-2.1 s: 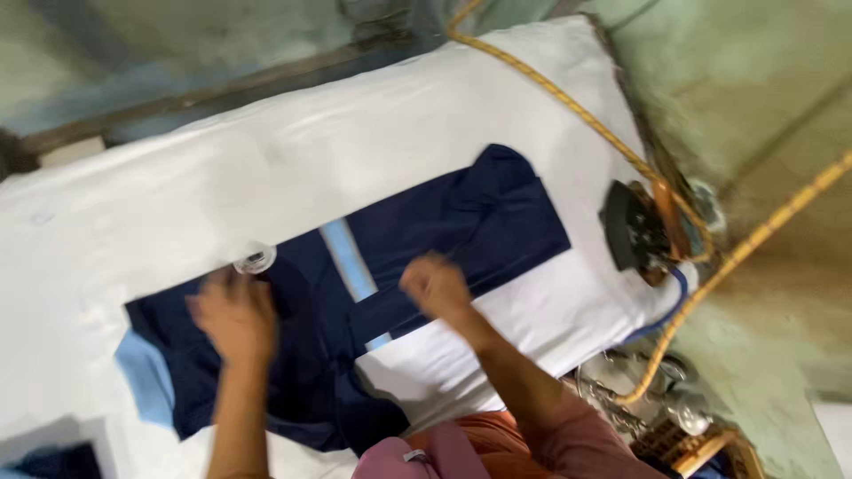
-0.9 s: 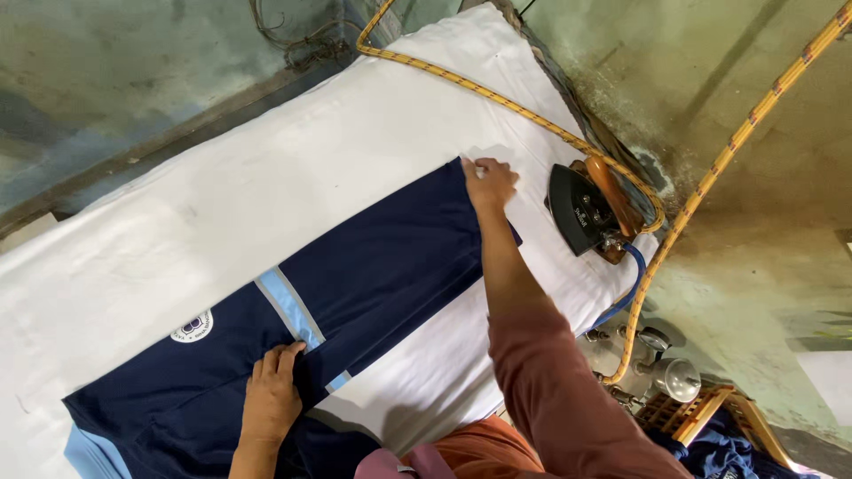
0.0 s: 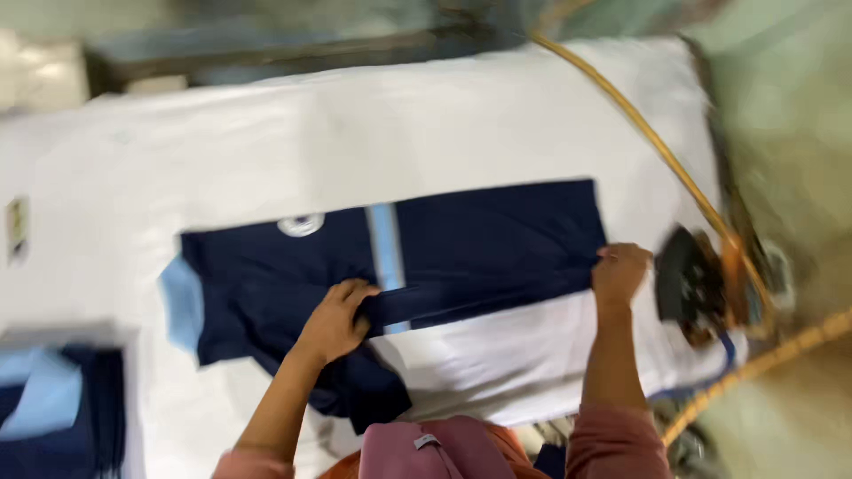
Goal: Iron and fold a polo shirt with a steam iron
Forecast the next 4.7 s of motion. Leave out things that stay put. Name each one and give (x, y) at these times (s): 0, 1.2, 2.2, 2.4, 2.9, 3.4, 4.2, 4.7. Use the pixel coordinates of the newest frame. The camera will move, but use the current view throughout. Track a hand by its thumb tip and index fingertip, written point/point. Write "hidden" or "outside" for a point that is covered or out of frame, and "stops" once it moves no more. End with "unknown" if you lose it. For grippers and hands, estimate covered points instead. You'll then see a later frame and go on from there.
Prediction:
navy polo shirt with light blue collar: (389, 270) (387, 280) (376, 314) (381, 309) (389, 305) (378, 307) (403, 270) (407, 267)
left hand: (358, 308)/(373, 284) (292, 327)/(301, 319) (335, 411)/(350, 411) (343, 413)/(343, 423) (348, 396)/(333, 386) (295, 320)/(302, 309) (212, 254)/(226, 244) (210, 241)/(220, 241)
right hand: (604, 249)/(596, 251) (382, 405)/(377, 391) (407, 352)/(390, 347) (412, 331)/(394, 333) (426, 363)/(413, 347) (413, 394)/(402, 381) (601, 244)/(592, 235) (568, 193)/(568, 207)

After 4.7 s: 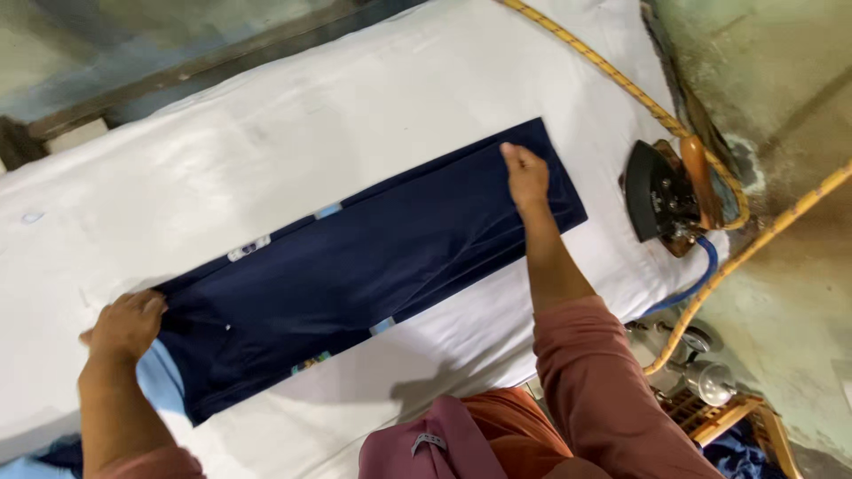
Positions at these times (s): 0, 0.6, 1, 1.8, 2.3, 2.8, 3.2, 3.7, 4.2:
left hand: (155, 307)/(169, 301) (178, 299)/(167, 303) (304, 328)/(292, 317) (268, 299)/(279, 296) (350, 311)/(327, 284) (334, 305)/(305, 273) (154, 290)/(132, 298) (145, 298)/(134, 290) (143, 314)/(145, 305)
right hand: (505, 146)/(509, 160) (472, 177)/(482, 147) (444, 275)/(438, 272) (341, 340)/(344, 334) (384, 345)/(386, 343) (457, 214)/(458, 192) (458, 201)/(470, 169) (482, 190)/(489, 163) (491, 162)/(503, 160)

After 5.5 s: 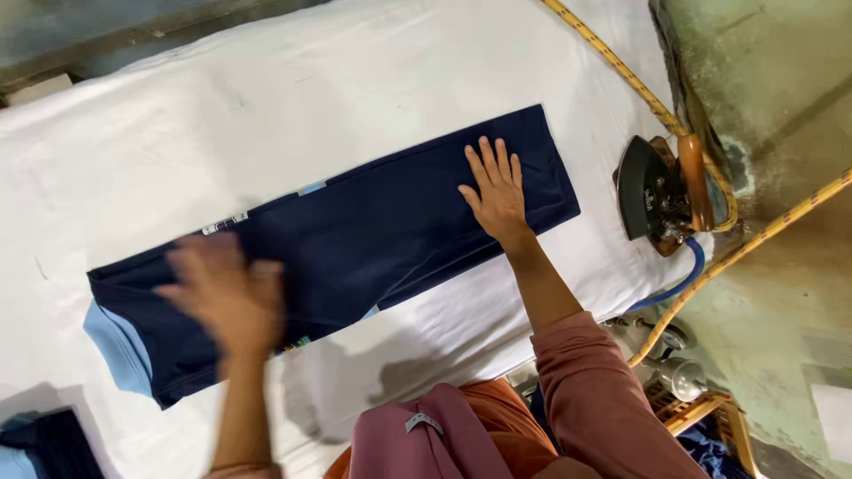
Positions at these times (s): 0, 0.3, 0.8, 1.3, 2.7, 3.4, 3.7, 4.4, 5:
black steam iron with wooden handle: (660, 189) (660, 189) (660, 189) (646, 185) (508, 144) (525, 190) (536, 131) (573, 227) (648, 185)
left hand: (262, 264)/(217, 238) (380, 290)/(319, 250) (140, 256)/(86, 253) (245, 269)/(182, 258) (356, 278)/(312, 251) (454, 269)/(442, 227) (461, 274)/(454, 231) stops
right hand: (463, 183)/(472, 147) (467, 180)/(478, 144) (659, 178)/(699, 154) (647, 185)/(659, 180) (528, 144)/(531, 122) (553, 190)/(552, 176) (564, 122)/(561, 110) (605, 232)/(612, 207) (662, 174)/(732, 141)

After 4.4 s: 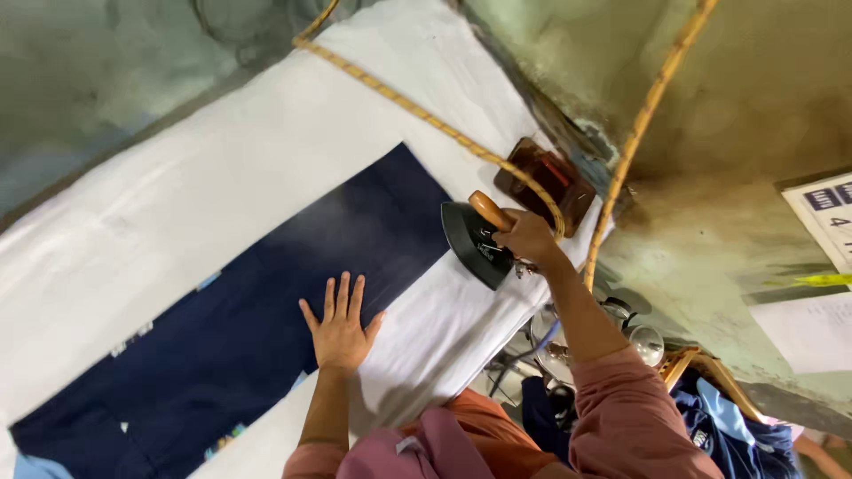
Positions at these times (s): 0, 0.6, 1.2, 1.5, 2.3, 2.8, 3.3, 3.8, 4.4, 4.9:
navy polo shirt with light blue collar: (240, 335) (240, 335) (261, 332) (223, 357) (189, 388) (185, 385) (212, 374) outside outside (91, 465)
black steam iron with wooden handle: (482, 239) (534, 184) (534, 177) stops
left hand: (382, 315)/(362, 278) (386, 317)/(365, 279) (382, 318)/(360, 279) (381, 319)/(358, 280) (247, 338)/(238, 325) (257, 323)/(209, 305) (244, 333)/(195, 316) (290, 404)/(285, 408) outside outside
right hand: (497, 237)/(498, 213) (529, 173)/(573, 130) (437, 206)/(454, 194) (408, 213)/(406, 189) (289, 280)/(278, 246) (293, 285)/(282, 250) (334, 256)/(344, 243) (61, 433)/(18, 356) outside (118, 413)/(92, 392)

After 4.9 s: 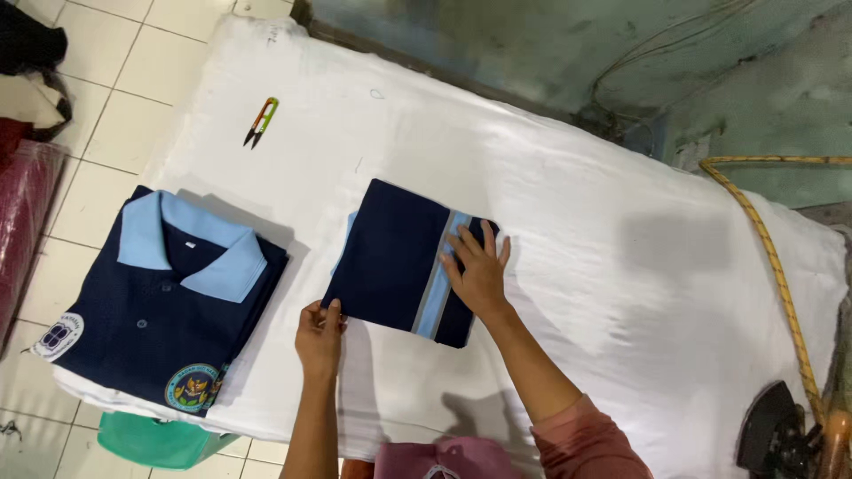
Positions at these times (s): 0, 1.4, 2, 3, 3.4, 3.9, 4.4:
navy polo shirt with light blue collar: (410, 262) (675, 387) (594, 342) (579, 330) (577, 325) (571, 327) (568, 324)
left hand: (337, 299)/(330, 305) (612, 306)/(649, 280) (543, 263)/(550, 270) (518, 349)/(513, 334) (514, 345)/(498, 340) (502, 365)/(492, 364) (494, 362)/(487, 363)
right hand: (442, 252)/(445, 226) (663, 430)/(689, 431) (535, 383)/(536, 384) (564, 353)/(564, 334) (555, 349)/(564, 332) stops

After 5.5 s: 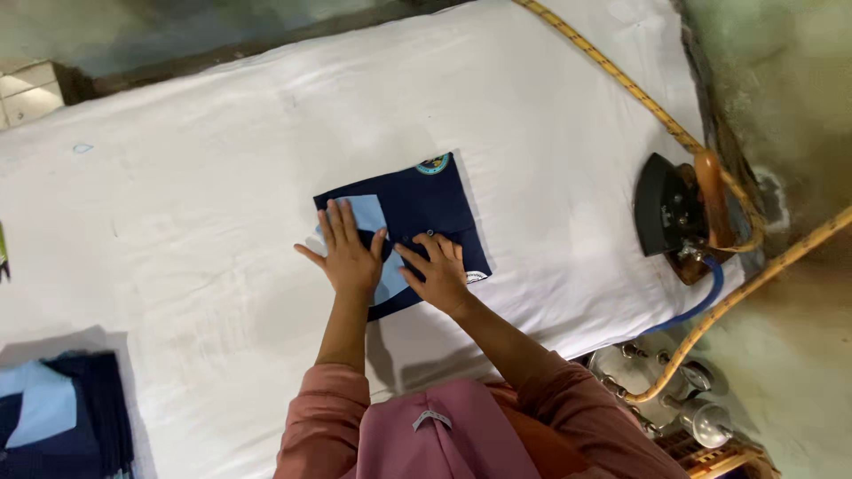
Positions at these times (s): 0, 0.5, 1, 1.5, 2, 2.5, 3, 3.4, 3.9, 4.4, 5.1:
black steam iron with wooden handle: (676, 204) (676, 204) (676, 204) (676, 204) (674, 195) (500, 205) (336, 209) (402, 231) (447, 276) (418, 311) (656, 222)
left hand: (382, 230)/(347, 203) (393, 227)/(349, 202) (397, 228)/(353, 204) (370, 251)/(325, 227) (362, 306)/(317, 290) (361, 308)/(346, 294) (360, 303)/(344, 289) (366, 304)/(351, 291) (354, 319)/(337, 306) (300, 353)/(286, 338) (353, 324)/(330, 310)
right hand: (402, 267)/(397, 247) (441, 183)/(443, 156) (494, 272)/(490, 272) (565, 253)/(561, 248) (683, 189)/(694, 188) (506, 198)/(513, 147) (332, 189)/(317, 171) (420, 241)/(398, 226) (466, 288)/(450, 274) (436, 322)/(420, 292) (656, 221)/(731, 180)

